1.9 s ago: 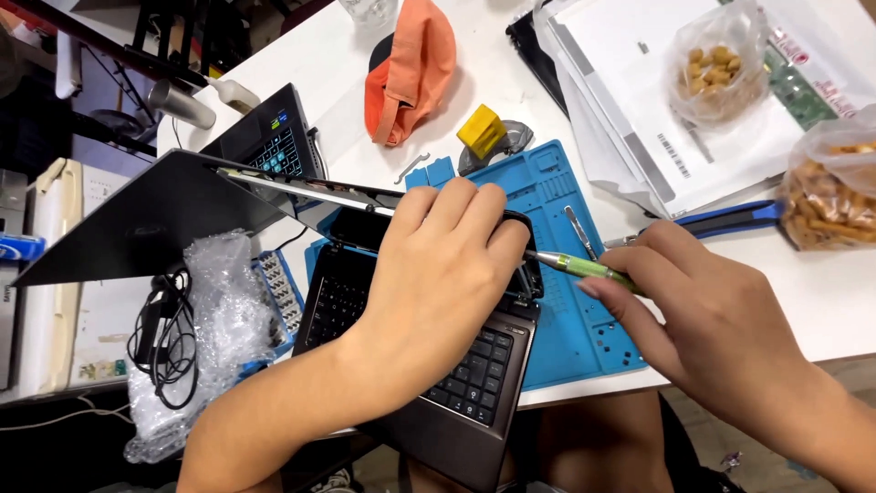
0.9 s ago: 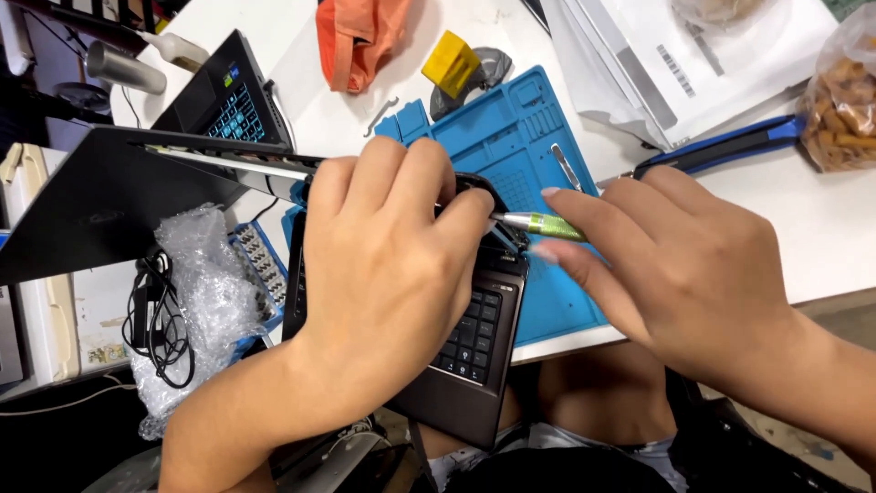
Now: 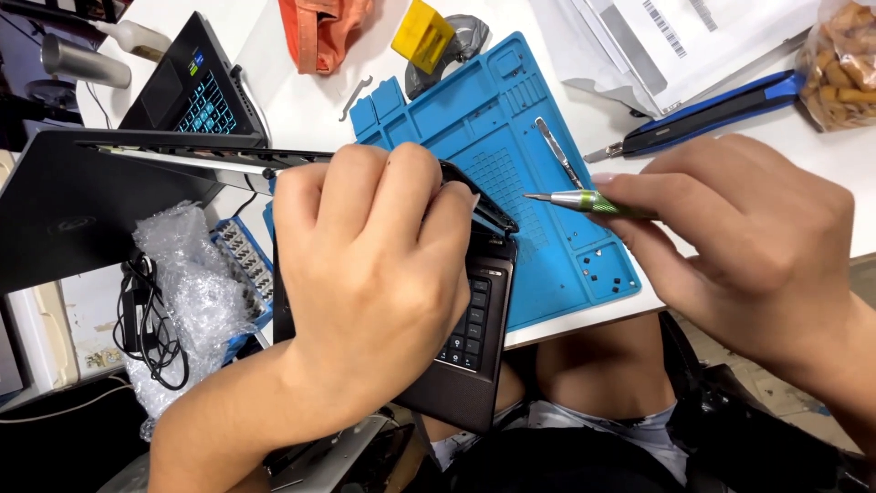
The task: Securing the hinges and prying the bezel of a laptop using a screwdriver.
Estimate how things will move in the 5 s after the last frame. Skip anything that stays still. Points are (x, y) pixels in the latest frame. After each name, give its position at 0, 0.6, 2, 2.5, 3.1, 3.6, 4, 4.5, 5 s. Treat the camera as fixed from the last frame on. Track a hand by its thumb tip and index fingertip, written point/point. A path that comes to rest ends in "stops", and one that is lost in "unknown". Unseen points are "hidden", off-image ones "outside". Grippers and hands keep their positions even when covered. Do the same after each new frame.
dark brown laptop with exposed screen frame: (363, 257) (369, 262) (331, 258) (317, 266) (300, 272) (264, 288) (242, 300) (308, 279) (328, 278)
green precision screwdriver: (602, 203) (595, 219) (540, 198) (532, 199) (525, 194) (523, 191) (525, 196) (554, 204) (559, 202)
left hand: (395, 197)/(433, 221) (431, 186)/(438, 215) (426, 174)/(431, 190) (429, 205)/(425, 124) (441, 177)/(415, 149) (395, 176)/(415, 197) (368, 190)/(403, 233) (442, 199)/(443, 169) (452, 178)/(434, 177)
right hand: (598, 195)/(607, 179) (580, 221)/(588, 207) (526, 216)/(517, 181) (530, 218)/(516, 186) (514, 213)/(502, 186) (507, 200)/(527, 182) (512, 177)/(520, 189) (551, 199)/(558, 189) (536, 220)/(542, 188)

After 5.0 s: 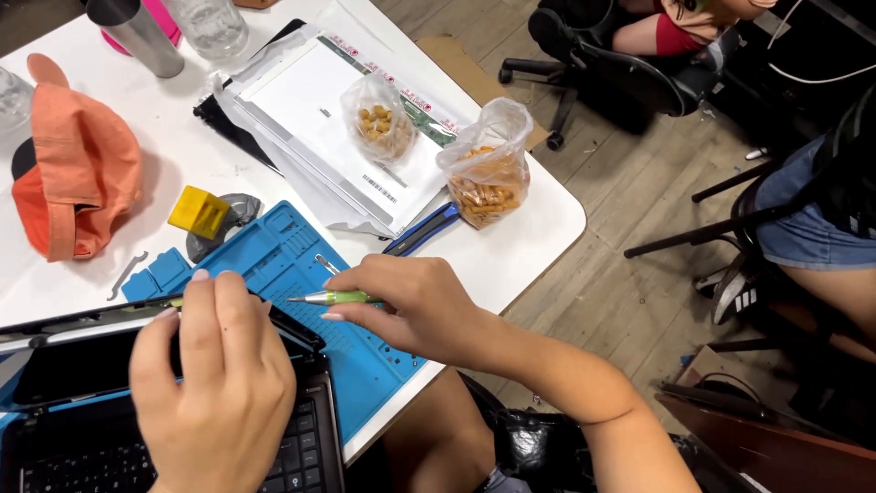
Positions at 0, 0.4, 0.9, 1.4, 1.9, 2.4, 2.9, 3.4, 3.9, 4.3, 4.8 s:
dark brown laptop with exposed screen frame: (151, 411) (100, 460) (93, 453) (97, 447) (95, 450) (125, 430) (109, 443) (109, 466) (98, 466) (73, 450) (135, 426)
green precision screwdriver: (345, 297) (352, 301) (334, 295) (329, 295) (328, 292) (322, 301) (324, 304) (326, 300) (330, 299) (391, 285) (347, 317)
left hand: (258, 293)/(243, 299) (218, 318)/(232, 322) (185, 302)/(212, 323) (190, 300)/(215, 316) (189, 297)/(212, 328) (201, 298)/(223, 334) (208, 305)/(235, 340) (241, 307)/(241, 324) (243, 309)/(257, 325) (260, 315)/(272, 307) (166, 276)/(152, 270)
right hand: (332, 314)/(330, 292) (342, 315)/(323, 296) (329, 305)/(310, 291) (324, 301)/(306, 295) (315, 306)/(294, 292) (301, 315)/(314, 294) (307, 295)/(290, 297) (317, 308)/(296, 293) (319, 304)/(310, 286) (365, 286)/(385, 303) (296, 320)/(342, 335)

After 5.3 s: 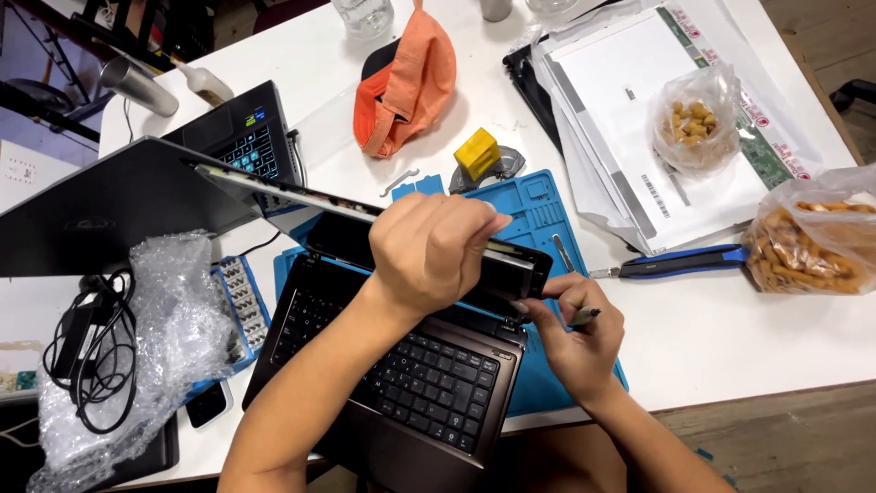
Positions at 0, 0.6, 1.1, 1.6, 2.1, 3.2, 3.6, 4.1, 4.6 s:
dark brown laptop with exposed screen frame: (390, 308) (360, 318) (348, 310) (344, 311) (347, 311) (347, 330) (347, 330) (353, 313) (312, 312)
green precision screwdriver: (582, 318) (578, 313) (580, 314) (580, 311) (583, 304) (548, 427) (582, 391) (444, 213) (392, 280)
left hand: (499, 220)/(488, 214) (596, 225)/(556, 220) (590, 231)/(562, 219) (598, 224)/(570, 210) (598, 207)/(577, 192) (464, 370)/(476, 364) (428, 330)/(435, 327) (302, 195)/(305, 193) (292, 200)/(294, 208)
right hand: (526, 292)/(564, 332) (540, 288)/(565, 324) (538, 285)/(563, 325) (531, 279)/(570, 325) (536, 283)/(576, 317) (488, 366)/(485, 358) (518, 341)/(526, 326) (424, 216)/(418, 183) (359, 217)/(362, 219)

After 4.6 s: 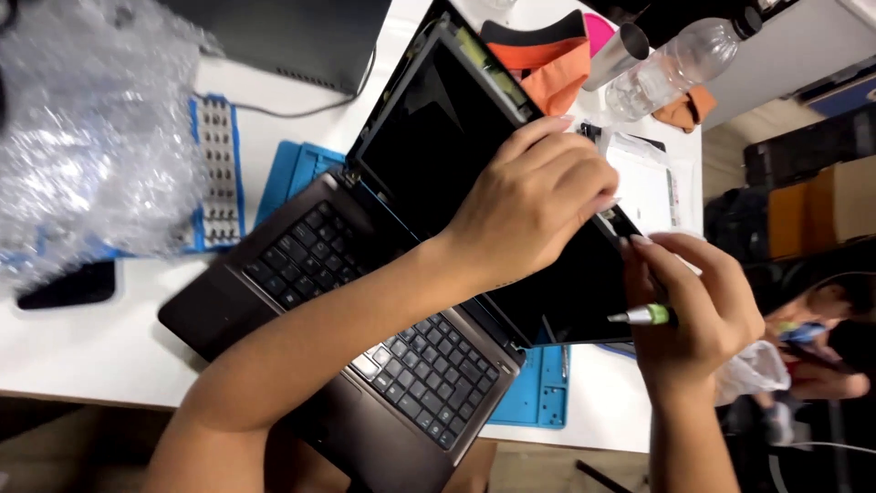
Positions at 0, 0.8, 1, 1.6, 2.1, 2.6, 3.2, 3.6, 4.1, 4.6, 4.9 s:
dark brown laptop with exposed screen frame: (418, 267) (401, 255) (397, 254) (401, 260) (406, 262) (419, 265) (428, 288) stops
green precision screwdriver: (654, 315) (661, 303) (696, 282) (676, 266) (667, 273) (773, 361) (629, 428) (627, 451) (626, 457) (630, 462) (630, 464)
left hand: (609, 188)/(602, 194) (570, 174)/(578, 198) (567, 179)/(581, 197) (561, 180)/(578, 199) (570, 180)/(580, 199) (610, 204)/(608, 201) (620, 420)/(613, 414) (613, 428)/(602, 426) (612, 437)/(609, 437) (617, 451)/(612, 444) (621, 456)/(608, 446)
right hand: (639, 240)/(641, 243) (614, 232)/(630, 236) (616, 240)/(651, 225) (613, 236)/(629, 241) (610, 229)/(629, 245) (714, 322)/(727, 307) (592, 417)/(582, 413) (624, 463)/(613, 436) (623, 467)/(620, 438) (629, 474)/(622, 442) (629, 476)/(621, 444)

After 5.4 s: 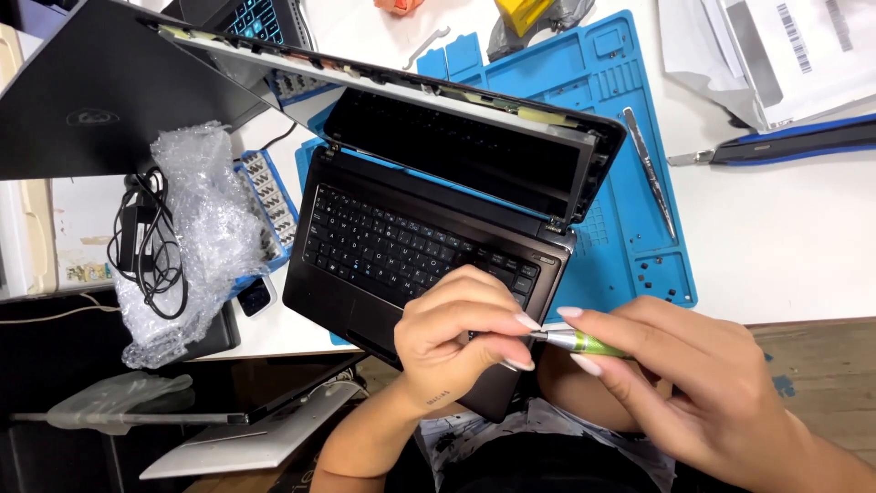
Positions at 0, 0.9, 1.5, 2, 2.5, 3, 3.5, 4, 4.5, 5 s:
dark brown laptop with exposed screen frame: (431, 203) (431, 203) (431, 203) (431, 203) (431, 203) (434, 203) (426, 205) (424, 209) (424, 209) (418, 217)
green precision screwdriver: (597, 344) (616, 332) (631, 315) (628, 316) (662, 285) (698, 214) (686, 218) (673, 225) (674, 230) (684, 235)
left hand: (536, 355)/(525, 327) (555, 322)/(555, 307) (574, 307)/(575, 297) (575, 315)/(573, 294) (555, 231)/(533, 188) (602, 125)/(604, 87) (603, 115)/(594, 111) (590, 112)/(591, 117) (597, 129)/(583, 116) (601, 137)/(587, 119)
right hand: (596, 362)/(572, 318) (619, 351)/(594, 303) (632, 332)/(598, 287) (629, 334)/(595, 288) (649, 300)/(617, 258) (674, 229)/(661, 187) (659, 229)/(673, 189) (657, 220)/(668, 197) (656, 236)/(672, 203) (665, 237)/(687, 203)

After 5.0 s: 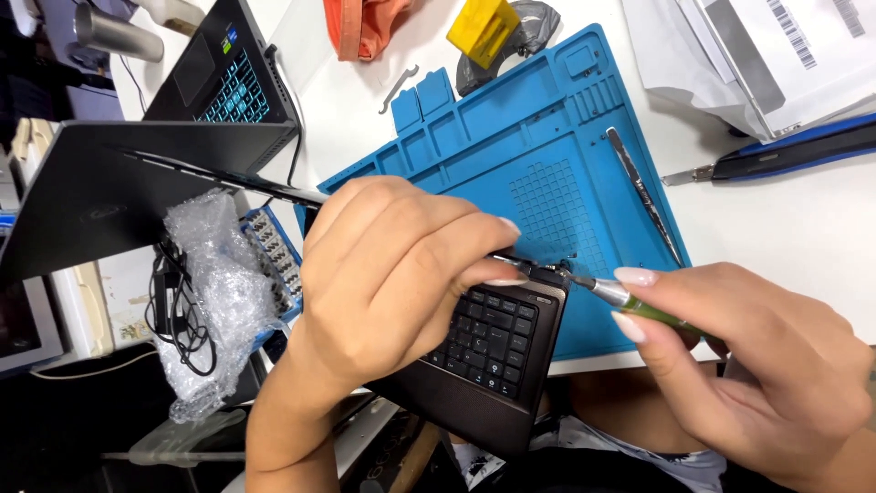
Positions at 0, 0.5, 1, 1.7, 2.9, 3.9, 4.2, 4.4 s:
dark brown laptop with exposed screen frame: (408, 267) (430, 273) (437, 270) (419, 273) (368, 280) (333, 287) (330, 274) (331, 273)
green precision screwdriver: (650, 311) (647, 309) (630, 313) (617, 327) (638, 322) (677, 317) (665, 323) (637, 340)
left hand: (503, 271)/(506, 228) (560, 261)/(508, 237) (547, 259)/(509, 248) (537, 280)/(504, 247) (513, 288)/(485, 259) (489, 221)/(461, 263) (517, 227)/(471, 251) (508, 221)/(488, 242)
right hand: (633, 311)/(649, 277) (643, 316)/(648, 285) (628, 312)/(626, 288) (613, 342)/(615, 305) (617, 339)/(634, 291) (647, 309)/(676, 293) (638, 307)/(672, 301) (611, 309)/(630, 315)

